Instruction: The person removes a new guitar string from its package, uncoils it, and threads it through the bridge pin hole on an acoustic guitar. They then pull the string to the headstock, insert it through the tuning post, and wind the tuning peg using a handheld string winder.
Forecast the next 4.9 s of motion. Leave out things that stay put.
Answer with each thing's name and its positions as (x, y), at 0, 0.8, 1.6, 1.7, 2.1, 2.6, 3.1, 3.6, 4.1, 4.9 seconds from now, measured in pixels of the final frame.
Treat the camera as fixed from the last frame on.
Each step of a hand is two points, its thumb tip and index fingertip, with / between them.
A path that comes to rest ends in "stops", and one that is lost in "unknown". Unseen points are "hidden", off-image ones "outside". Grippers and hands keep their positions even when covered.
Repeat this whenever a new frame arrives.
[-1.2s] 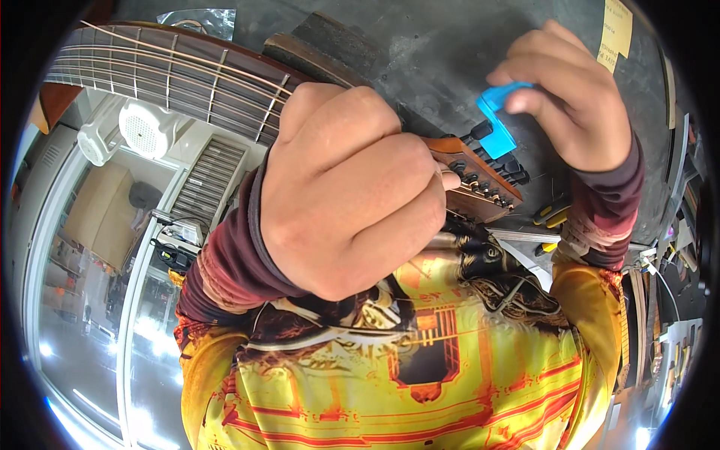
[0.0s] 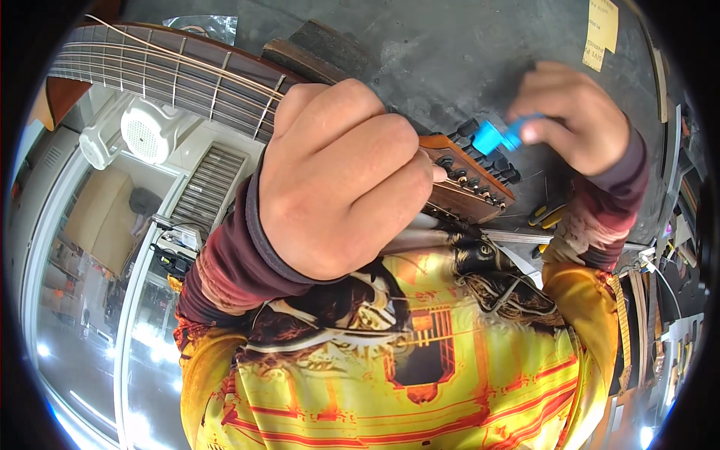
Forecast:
blue string winder: (498, 136) (489, 120) (499, 140) (488, 121) (490, 131) (484, 117) (499, 129) (502, 138) (493, 120) (502, 139)
bronze guitar string: (225, 74) (223, 70) (230, 80) (231, 77) (231, 85) (224, 74) (237, 73) (235, 72) (238, 76) (249, 81)
left hand: (406, 182)/(411, 161) (404, 176)/(409, 152) (406, 180)/(412, 160) (404, 178)/(411, 160) (408, 187)/(417, 166) (406, 175)/(416, 155) (429, 186)/(432, 163) (422, 187)/(437, 166) (423, 183)/(428, 157) (412, 183)/(427, 154)
right hand: (525, 133)/(518, 117) (511, 115)/(509, 95) (528, 137)/(521, 120) (512, 116)/(508, 95) (515, 123)/(516, 103) (512, 112)/(507, 93) (519, 108)/(516, 90) (525, 128)/(521, 113) (514, 113)/(513, 88) (523, 160)/(519, 121)

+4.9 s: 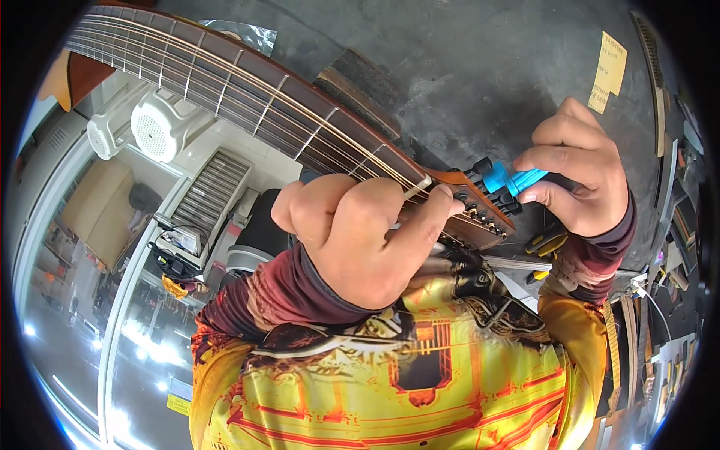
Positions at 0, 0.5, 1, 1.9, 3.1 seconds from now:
blue string winder: (510, 180) (508, 180) (492, 156) (508, 170) (514, 169)
bronze guitar string: (287, 101) (289, 101) (282, 97) (285, 90) (298, 79)
left hand: (427, 213)/(447, 192) (436, 217)/(444, 188) (426, 211)/(444, 182) (417, 222)/(417, 177) (421, 206)/(426, 167)
right hand: (527, 200)/(527, 165) (527, 201)/(526, 167) (505, 148)/(506, 127) (531, 169)/(534, 154) (532, 186)/(531, 154)

